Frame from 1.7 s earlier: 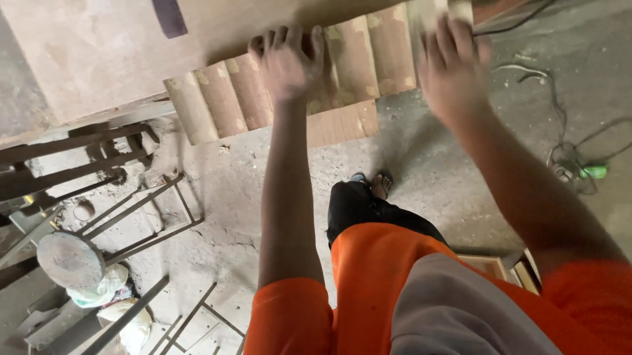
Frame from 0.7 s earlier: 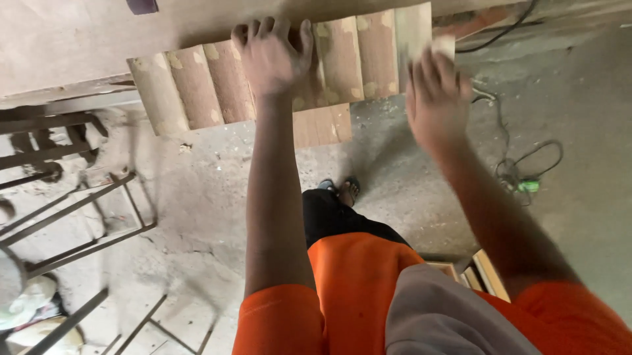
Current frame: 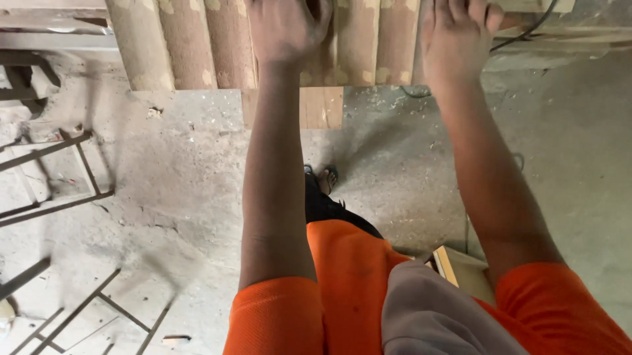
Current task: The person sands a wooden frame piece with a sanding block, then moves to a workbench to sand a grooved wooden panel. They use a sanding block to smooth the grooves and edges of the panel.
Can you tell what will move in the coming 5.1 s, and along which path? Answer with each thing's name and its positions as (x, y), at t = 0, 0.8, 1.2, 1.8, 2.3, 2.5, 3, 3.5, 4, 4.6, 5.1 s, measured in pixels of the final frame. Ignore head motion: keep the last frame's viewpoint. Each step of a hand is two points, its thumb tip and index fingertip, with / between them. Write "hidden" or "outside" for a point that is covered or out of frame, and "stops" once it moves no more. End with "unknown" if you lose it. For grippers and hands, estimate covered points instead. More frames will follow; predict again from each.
folded sandpaper sheet: hidden hidden hidden (438, 71) (445, 19) (442, 28) (436, 74) (445, 37) (451, 129) hidden hidden
grooved wooden panel: (297, 43) (294, 42) (297, 40) (307, 43) (312, 38) (313, 39) (312, 38) (313, 41) (313, 43) (309, 38) (317, 41)
right hand: (429, 25)/(435, 19) (431, 23)/(434, 2) (421, 34)/(426, 11) (415, 78)/(418, 56) (416, 50)/(420, 33) (417, 57)/(422, 41) (414, 81)/(419, 60) (417, 61)/(421, 42) (422, 149)/(426, 128) (425, 37)/(425, 17) (430, 39)/(435, 9)

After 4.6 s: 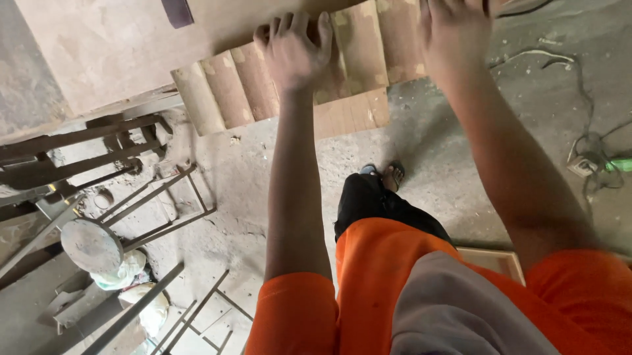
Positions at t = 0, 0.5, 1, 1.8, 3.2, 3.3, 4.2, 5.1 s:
folded sandpaper sheet: hidden hidden (447, 13) (450, 1) (457, 49) outside outside (450, 13)
left hand: (323, 18)/(310, 31) (323, 22)/(313, 32) (322, 19)/(311, 32) (322, 19)/(311, 30) (321, 20)/(310, 30) (323, 19)/(312, 30) (316, 14)/(311, 25) (337, 50)/(299, 19)
right hand: (430, 23)/(426, 3) (436, 24)/outside (431, 50)/(424, 20) (427, 44)/(426, 20) (432, 77)/(431, 54) (426, 29)/(428, 11) (426, 25)/(432, 8) unknown

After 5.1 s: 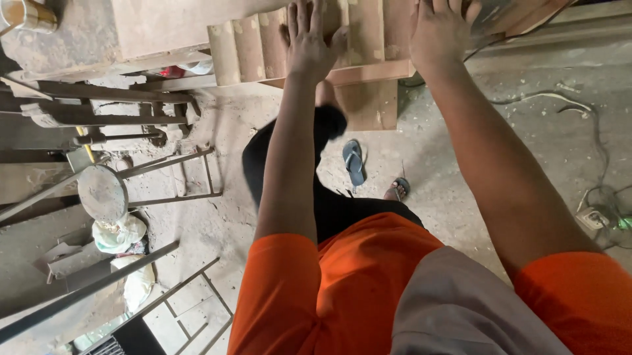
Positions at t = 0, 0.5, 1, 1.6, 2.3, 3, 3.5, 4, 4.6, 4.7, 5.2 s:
folded sandpaper sheet: outside (442, 6) (430, 26) outside outside (432, 10) outside outside (444, 30) (448, 11) outside
grooved wooden panel: (331, 37) (327, 33) (320, 29) (324, 32) stops
left hand: (346, 26)/outside outside outside outside/(344, 1) outside/(343, 0) outside/(344, 1) outside/(347, 1) outside stops

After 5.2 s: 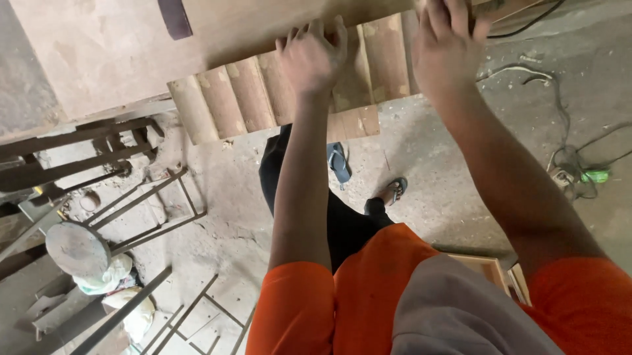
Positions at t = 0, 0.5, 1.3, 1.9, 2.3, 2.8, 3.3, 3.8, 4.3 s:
folded sandpaper sheet: (436, 4) (445, 17) (440, 5) (447, 78) (446, 79) (449, 47) (445, 38) (441, 29) (445, 70)
grooved wooden panel: (314, 79) (319, 76) (321, 74) (307, 80) (306, 82) (302, 82) (298, 79) stops
right hand: (431, 38)/(428, 26) (432, 57)/(427, 40) (426, 37)/(423, 18) (420, 86)/(423, 70) (423, 88)/(423, 70) (425, 71)/(427, 54) (440, 47)/(429, 39) (429, 69)/(420, 46) (422, 78)/(423, 58)

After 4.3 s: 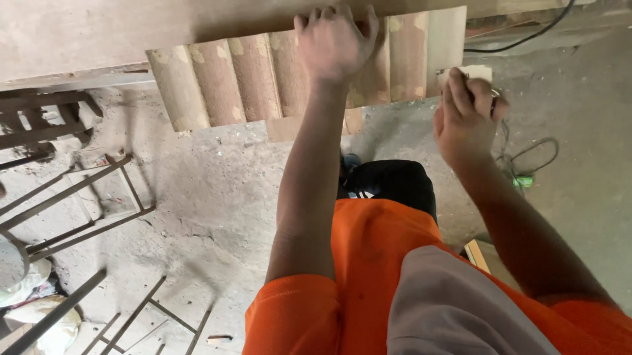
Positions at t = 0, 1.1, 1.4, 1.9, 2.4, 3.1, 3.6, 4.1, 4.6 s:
folded sandpaper sheet: (471, 78) (474, 58) (472, 6) (475, 41) (462, 121) (472, 22) (472, 11) (470, 65) (472, 51)
right hand: (445, 84)/(451, 63) (449, 76)/(456, 55) (462, 40)/(458, 24) (451, 72)/(453, 51) (447, 131)/(446, 115) (454, 67)/(455, 48) (450, 57)/(456, 35) (452, 79)/(456, 60) (449, 75)/(459, 49)

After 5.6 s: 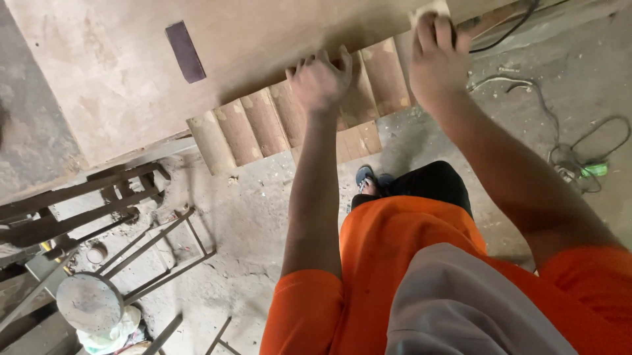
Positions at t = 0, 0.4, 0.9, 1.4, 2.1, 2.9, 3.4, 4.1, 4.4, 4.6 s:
folded sandpaper sheet: (430, 14) (426, 10) (438, 58) (444, 87) (522, 216) (465, 140) (452, 85) (440, 80) (431, 66) (421, 64)
grooved wooden panel: (320, 103) (318, 102) (314, 105) (312, 107) (311, 107) (312, 109) (312, 109) (334, 106) (331, 106) (324, 105)
left hand: (341, 50)/(328, 66) (340, 49)/(328, 68) (337, 49)/(328, 68) (337, 49)/(328, 71) (339, 50)/(325, 59) (494, 175)/(447, 125) (479, 111)/(465, 106) (456, 101)/(444, 82) (452, 78)/(427, 74) (442, 69)/(423, 63)
right hand: (429, 59)/(426, 37) (428, 59)/(425, 39) (431, 81)/(429, 62) (428, 100)/(428, 76) (526, 202)/(523, 206) (462, 130)/(463, 112) (486, 81)/(465, 70) (434, 94)/(418, 56) (407, 78)/(400, 59) (405, 68)/(398, 50)

